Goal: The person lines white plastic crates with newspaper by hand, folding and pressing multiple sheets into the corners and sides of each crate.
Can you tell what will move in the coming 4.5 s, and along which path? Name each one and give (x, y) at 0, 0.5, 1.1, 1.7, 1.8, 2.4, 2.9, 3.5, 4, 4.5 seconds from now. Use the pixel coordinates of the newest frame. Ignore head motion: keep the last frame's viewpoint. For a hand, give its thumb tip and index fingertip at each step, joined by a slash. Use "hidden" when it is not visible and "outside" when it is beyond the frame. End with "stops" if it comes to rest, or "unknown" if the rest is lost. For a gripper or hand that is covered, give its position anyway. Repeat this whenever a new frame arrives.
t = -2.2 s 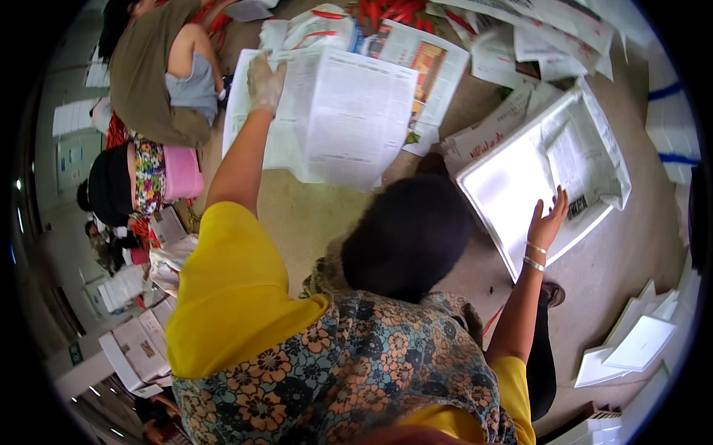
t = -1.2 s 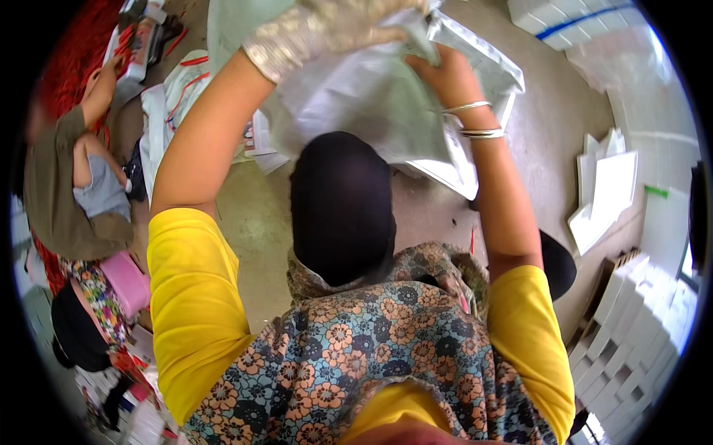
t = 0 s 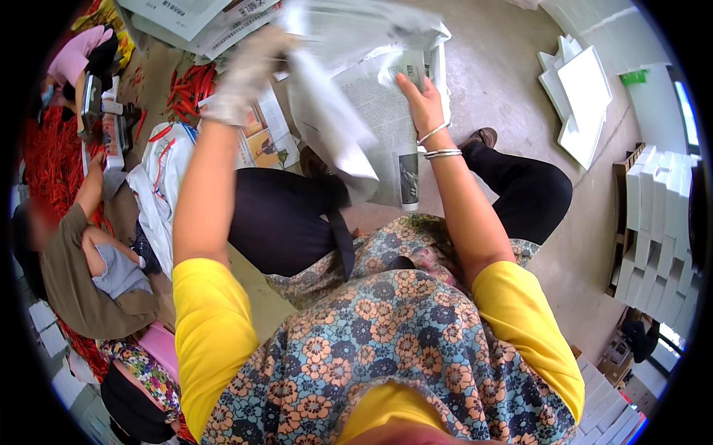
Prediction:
white foam crate: (429, 56) (429, 56) (429, 56) (429, 56) (429, 56) (429, 56) (429, 56) (393, 85) (389, 61) (380, 65)
black-and-white newspaper sheet: (329, 100) (227, 82) (388, 108) (437, 146) (452, 139) (391, 158) (383, 160) (383, 149) (351, 116) (356, 112)
black-and-white newspaper sheet with dark photo: (384, 133) (395, 209) (392, 203) stops
left hand: (295, 45)/(295, 53) (168, 27)/(177, 19) (442, 148)/(434, 141) (369, 103)/(353, 110) (373, 102)/(370, 113) (352, 124)/(340, 93) (357, 167)/(362, 136) (362, 147)/(361, 122) (312, 121)/(318, 112) (317, 114)/(331, 95)
right hand: (405, 75)/(402, 74) (424, 212)/(425, 208) (429, 124)/(437, 123) (479, 92)/(469, 96) (498, 87)/(484, 86) (445, 138)/(463, 133) (429, 169)/(414, 145) (403, 126)/(416, 110) (390, 146)/(397, 137) (406, 101)/(407, 97)

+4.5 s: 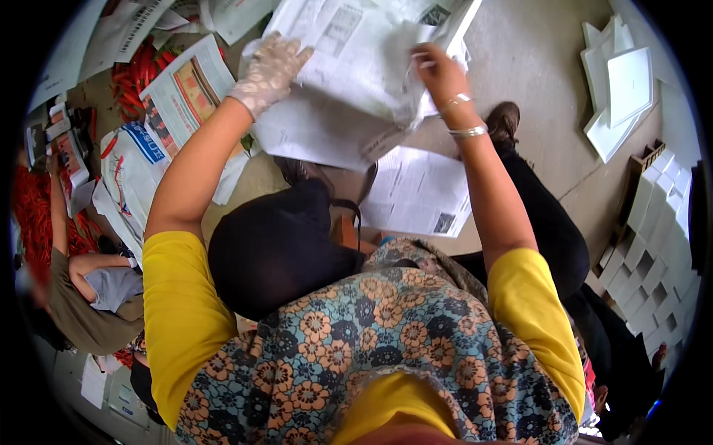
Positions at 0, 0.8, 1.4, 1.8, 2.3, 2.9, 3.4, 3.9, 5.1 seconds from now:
white foam crate: (373, 44) (387, 7) stops
black-and-white newspaper sheet: (336, 89) (335, 124) stops
black-and-white newspaper sheet with dark photo: (414, 191) (446, 195) (496, 125) (353, 131) (328, 64) (380, 136) (458, 109) (397, 28) (426, 38)
left hand: (285, 82)/(304, 54) (306, 128)/(316, 109) (424, 163)/(449, 91) (362, 175)/(436, 125) (160, 91)/(185, 4) (200, 66)/(140, 14) (260, 53)/(293, 23) (94, 92)/(98, 63) (459, 76)/(446, 23)
right hand: (411, 68)/(413, 61) (411, 181)/(416, 179) outside (538, 149)/(493, 90) (485, 126)/(415, 104) (479, 110)/(456, 68) (577, 79)/(497, 52) (602, 175)/(594, 160) outside

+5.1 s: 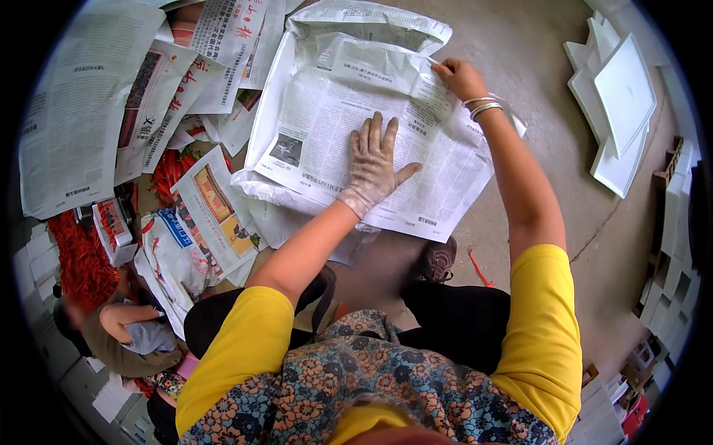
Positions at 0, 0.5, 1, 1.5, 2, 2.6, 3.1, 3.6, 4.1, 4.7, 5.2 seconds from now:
white foam crate: (345, 111) (345, 111) (345, 111) (345, 111) (345, 111) (345, 111) (329, 128) (304, 142) (416, 127) (326, 167) (332, 149)
black-and-white newspaper sheet with dark photo: (381, 136) (384, 129) (368, 137) (375, 133) (366, 135) (360, 132) (327, 158) stops
newspaper sheet with orange colour photos: (217, 209) (217, 209) (217, 209) (217, 209) (217, 209) (217, 209) (217, 209) (181, 241) (181, 245) (176, 249) (189, 254)
left hand: (417, 167)/(389, 119) (403, 175)/(381, 140) (335, 156)/(306, 134) (322, 161)/(286, 129) (304, 158)/(272, 129) (264, 139)/(263, 121) (228, 236)/(222, 233) (241, 188)/(233, 182) (256, 217)/(242, 213) (246, 230)/(243, 229) (237, 239)/(232, 238)
right hand: (432, 64)/(442, 63) (432, 40)/(445, 28) (375, 78)/(374, 68) (377, 82)/(381, 57) (342, 101)/(343, 62) (368, 191)/(341, 144) (342, 204)/(324, 182) (304, 226)/(281, 196) (445, 241)/(438, 218) (349, 253)/(330, 223) (260, 235)/(265, 224)

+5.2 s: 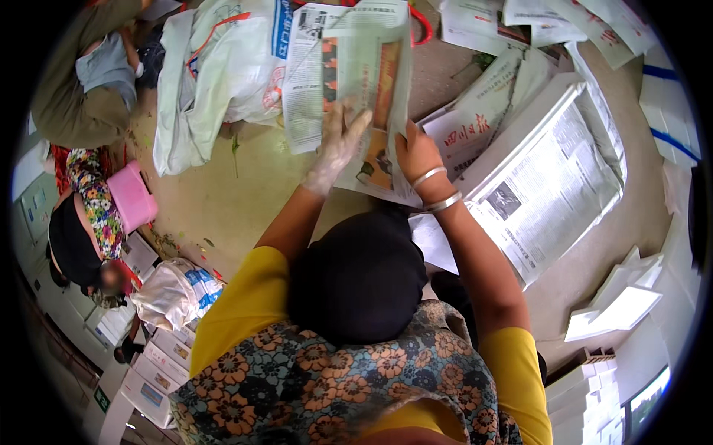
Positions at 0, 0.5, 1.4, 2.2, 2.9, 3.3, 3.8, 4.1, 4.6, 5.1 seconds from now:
newspaper sheet with orange colour photos: (368, 100) (417, 82) hidden hidden hidden hidden hidden hidden hidden hidden
black-and-white newspaper sheet: (304, 78) (332, 77) (180, 243) (72, 235) (238, 226) (289, 203) (399, 162) (315, 157) (232, 210) (355, 194)
black-and-white newspaper sheet: hidden hidden hidden hidden (236, 89) (212, 110) (281, 108) (296, 63) stops
left hand: (367, 110)/(352, 98) (297, 84)/(289, 78) (239, 249)/(164, 107) (209, 217)/(122, 199) (114, 160)/(131, 137) (104, 155)/(111, 141) (157, 148)/(130, 142) (362, 222)/(250, 105) (209, 157)/(137, 102) (195, 103)/(187, 85)
right hand: (399, 135)/(408, 128) (453, 89)/(459, 77) (264, 175)/(241, 132) (161, 272)/(176, 209) (364, 177)/(406, 90) (464, 65)/(500, 74) (428, 77)/(468, 60) (268, 92)/(333, 51) (274, 160)/(316, 85) (627, 167)/(619, 131)

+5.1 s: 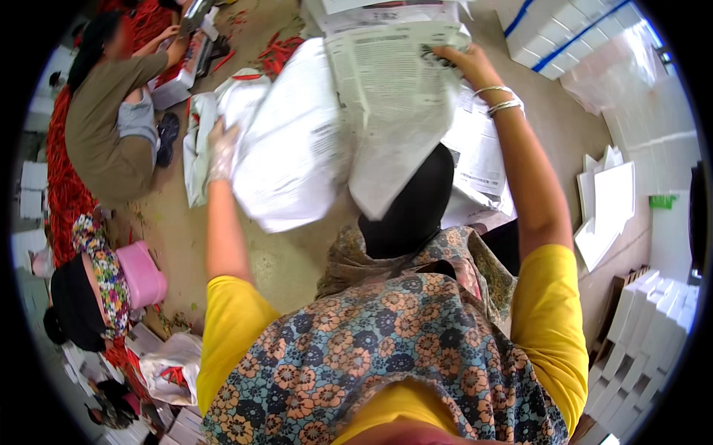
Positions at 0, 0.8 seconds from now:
black-and-white newspaper sheet: (351, 125) (460, 94)
left hand: (240, 125)/(230, 120) (410, 117)/(413, 119)
right hand: (434, 48)/(435, 47) (508, 157)/(499, 149)

